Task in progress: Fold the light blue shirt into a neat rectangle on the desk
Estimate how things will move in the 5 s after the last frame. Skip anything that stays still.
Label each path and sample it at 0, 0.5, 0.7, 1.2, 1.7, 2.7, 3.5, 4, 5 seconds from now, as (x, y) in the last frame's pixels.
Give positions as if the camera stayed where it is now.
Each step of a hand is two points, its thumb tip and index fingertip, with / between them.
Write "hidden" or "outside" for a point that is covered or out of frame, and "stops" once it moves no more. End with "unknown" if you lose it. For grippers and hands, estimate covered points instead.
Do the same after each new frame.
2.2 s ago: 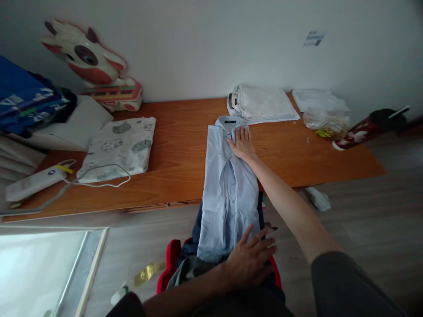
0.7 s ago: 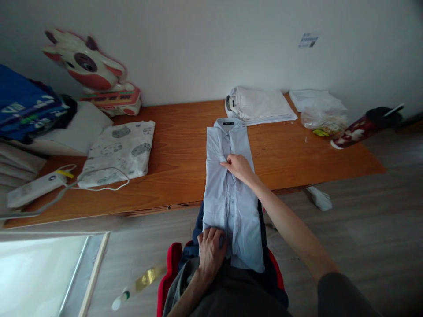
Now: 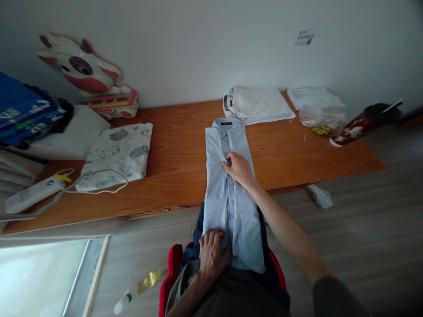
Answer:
light blue shirt: (231, 187) (230, 185) (230, 186) (231, 185) (231, 185) (230, 188) (230, 187) (232, 197) (237, 200)
left hand: (225, 244)/(226, 238) (215, 250)/(223, 241) (214, 251)/(221, 245) (220, 252)/(226, 248) (228, 250)/(228, 242) (217, 217)/(217, 216) (215, 247)/(212, 256) (203, 262)/(198, 242) (216, 253)/(230, 257)
right hand: (224, 161)/(227, 159) (224, 161)/(225, 161) (225, 160)/(226, 161) (226, 160)/(227, 159) (221, 164)/(221, 160) (218, 181)/(219, 165) (261, 235)/(265, 227) (269, 262)/(270, 243) (297, 254)/(284, 252)

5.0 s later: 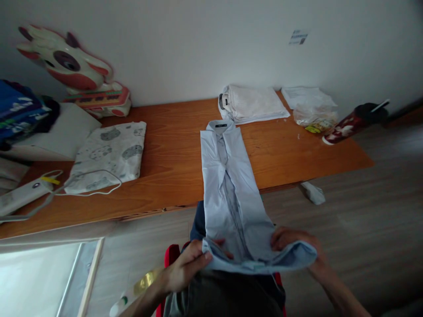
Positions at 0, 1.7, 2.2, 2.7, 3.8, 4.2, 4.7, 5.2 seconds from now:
light blue shirt: (233, 199) (231, 183) (227, 158) (226, 155) (225, 159) (224, 161) (224, 165) (226, 167)
left hand: (212, 253)/(225, 256) (207, 212)/(225, 216) (207, 130)/(213, 131) (196, 158)/(195, 157) (206, 189)/(195, 198) (205, 189)/(197, 201) (203, 187)/(195, 201) (208, 148)/(204, 149)

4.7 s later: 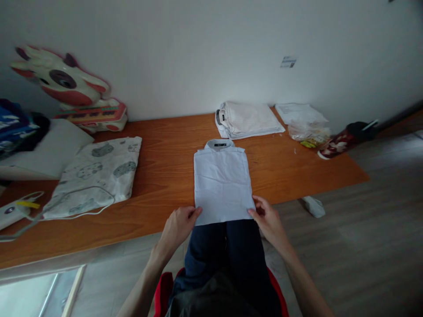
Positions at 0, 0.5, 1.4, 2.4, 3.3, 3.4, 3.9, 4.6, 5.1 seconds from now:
left hand: (201, 209)/(192, 225) (206, 166)/(201, 166) (221, 185)/(220, 171) (219, 174)/(219, 160) (201, 204)/(201, 189) (183, 207)/(183, 195) (201, 225)/(199, 219) (202, 229)/(200, 231) (204, 231)/(199, 240)

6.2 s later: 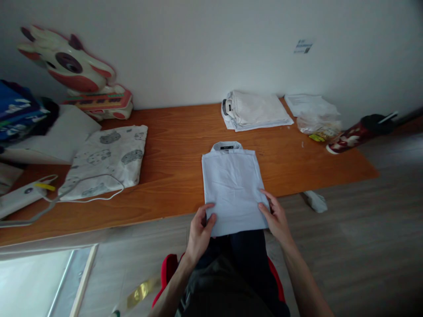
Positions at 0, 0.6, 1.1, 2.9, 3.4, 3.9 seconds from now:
light blue shirt: (233, 189) (234, 190) (235, 188) hidden (260, 203) (286, 197)
left hand: (217, 217)/(213, 206) (225, 213)/(237, 208) (226, 208)/(239, 205) unknown
right hand: (260, 204)/(262, 191) (214, 205)/(213, 187) (212, 201)/(213, 181) unknown

